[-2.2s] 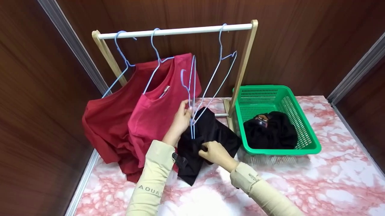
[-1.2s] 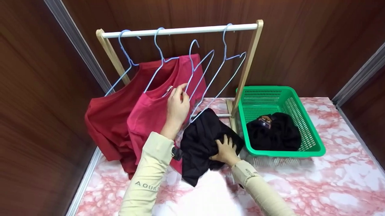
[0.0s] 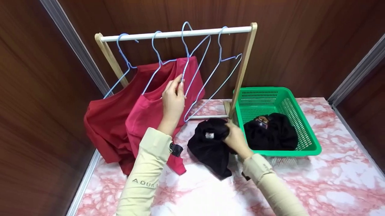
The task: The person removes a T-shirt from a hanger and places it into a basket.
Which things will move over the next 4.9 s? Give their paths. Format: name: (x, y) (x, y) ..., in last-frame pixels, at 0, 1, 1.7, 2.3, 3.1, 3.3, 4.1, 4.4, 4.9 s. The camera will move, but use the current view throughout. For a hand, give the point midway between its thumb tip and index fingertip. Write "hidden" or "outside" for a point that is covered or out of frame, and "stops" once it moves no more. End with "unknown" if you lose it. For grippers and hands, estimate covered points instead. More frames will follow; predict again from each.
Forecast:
black T-shirt: (212, 143) (265, 105) (269, 117) (264, 120) (265, 120) stops
pink T-shirt: (149, 115) (149, 115) (149, 115) (149, 115) (167, 116) (166, 116) (168, 115) stops
blue wire hanger: (191, 66) (189, 72) stops
blue wire hanger: (160, 67) (160, 67) (160, 67) (160, 67) (161, 67) (161, 67) (159, 67) (159, 65) (152, 70)
left hand: (186, 77) (184, 80) (175, 80) (151, 83) (155, 85) (155, 84) (155, 84) (153, 84) (147, 91)
right hand: (227, 129) (294, 95) (296, 110) (282, 121) (288, 117) (289, 117) (317, 130) stops

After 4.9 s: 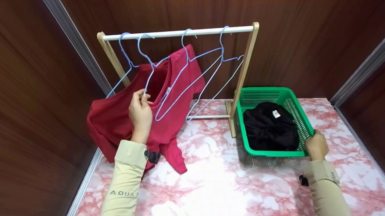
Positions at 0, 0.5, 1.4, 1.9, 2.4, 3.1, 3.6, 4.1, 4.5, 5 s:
pink T-shirt: (168, 112) (171, 120) (174, 129) (177, 131) (179, 133) (185, 133) (189, 133) (190, 133) (192, 134) (194, 137)
blue wire hanger: (153, 69) (157, 83) (164, 104) (167, 107) (174, 111) (181, 117) (188, 120) (195, 121) (196, 122) (194, 125)
left hand: (149, 90) (151, 102) (158, 116) (164, 120) (170, 123) (178, 127) (184, 130) (188, 131) stops
right hand: (317, 132) (317, 132) (317, 131) (317, 132) (315, 125) (245, 113) (222, 117) (222, 119) (215, 115) (214, 120)

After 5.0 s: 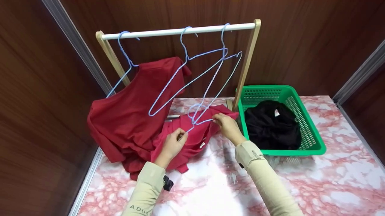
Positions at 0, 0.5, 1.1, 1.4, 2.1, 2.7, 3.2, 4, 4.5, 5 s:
pink T-shirt: (196, 137) (197, 137) (196, 132) (195, 131) (194, 132) (198, 132) (195, 134) (200, 135) (202, 136) (202, 144)
blue wire hanger: (196, 125) (193, 126) (183, 124) (177, 122) (180, 119) (184, 115) (190, 110) (197, 109) (196, 108) (195, 107)
left hand: (190, 132) (197, 126) (184, 122) (177, 119) (177, 118) (183, 116) (192, 113) (201, 116) (197, 114) (195, 111)
right hand: (215, 119) (213, 120) (234, 104) (241, 104) (243, 111) (234, 121) (209, 127) (198, 143) (199, 150) (199, 165)

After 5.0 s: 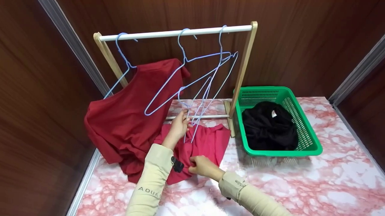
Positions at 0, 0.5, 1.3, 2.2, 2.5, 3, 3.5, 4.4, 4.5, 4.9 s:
pink T-shirt: (200, 145) (199, 148) (194, 150) (192, 149) (203, 144) (237, 120) (271, 95) (302, 91) (293, 97) (271, 111)
blue wire hanger: (192, 108) (190, 104) (188, 108) (178, 119) (172, 120) (164, 123) (150, 127) (147, 117) (146, 115) (149, 102)
left hand: (193, 112) (188, 109) (184, 110) (172, 118) (167, 119) (157, 121) (146, 127) (140, 117) (141, 114) (144, 104)
right hand: (197, 166) (201, 172) (202, 156) (214, 139) (227, 129) (261, 108) (307, 83) (333, 74) (321, 80) (275, 104)

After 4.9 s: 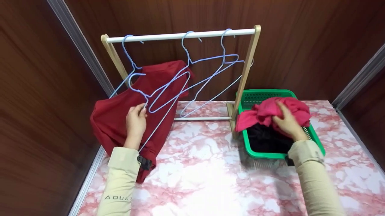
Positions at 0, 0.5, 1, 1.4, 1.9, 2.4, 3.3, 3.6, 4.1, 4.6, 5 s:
dark red T-shirt: (138, 103) (138, 103) (138, 103) (138, 103) (138, 103) (138, 103) (138, 103) (138, 103) (145, 113) stops
blue wire hanger: (153, 103) (158, 89) (164, 76) (164, 72) (163, 70) (167, 73) (163, 77) stops
left hand: (148, 104) (152, 90) (157, 79) (159, 75) (159, 73) (162, 75) (138, 77) (123, 80) (120, 87) (128, 89) (128, 88)
right hand: (278, 107) (266, 122) (285, 111) (316, 122) (316, 130) stops

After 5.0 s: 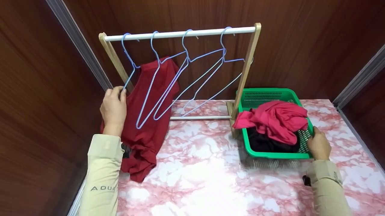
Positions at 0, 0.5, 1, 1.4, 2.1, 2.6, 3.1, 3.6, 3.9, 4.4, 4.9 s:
dark red T-shirt: (142, 115) (142, 115) (141, 112) (140, 110) (140, 119) (150, 123) (160, 128) (170, 132) (173, 135) (175, 137) (175, 140)
blue wire hanger: (134, 69) (132, 69) (127, 68) (123, 66) (120, 82) (137, 96) (150, 104) (166, 111) (175, 113) (180, 116) (180, 118)
left hand: (127, 87) (125, 88) (121, 88) (118, 87) (116, 102) (131, 114) (149, 123) (165, 128) (172, 130) (174, 132) (174, 135)
right hand: (316, 130) (316, 130) (316, 130) (316, 130) (316, 130) (316, 130) (316, 130) (316, 130) (316, 130) (315, 129) (284, 109)

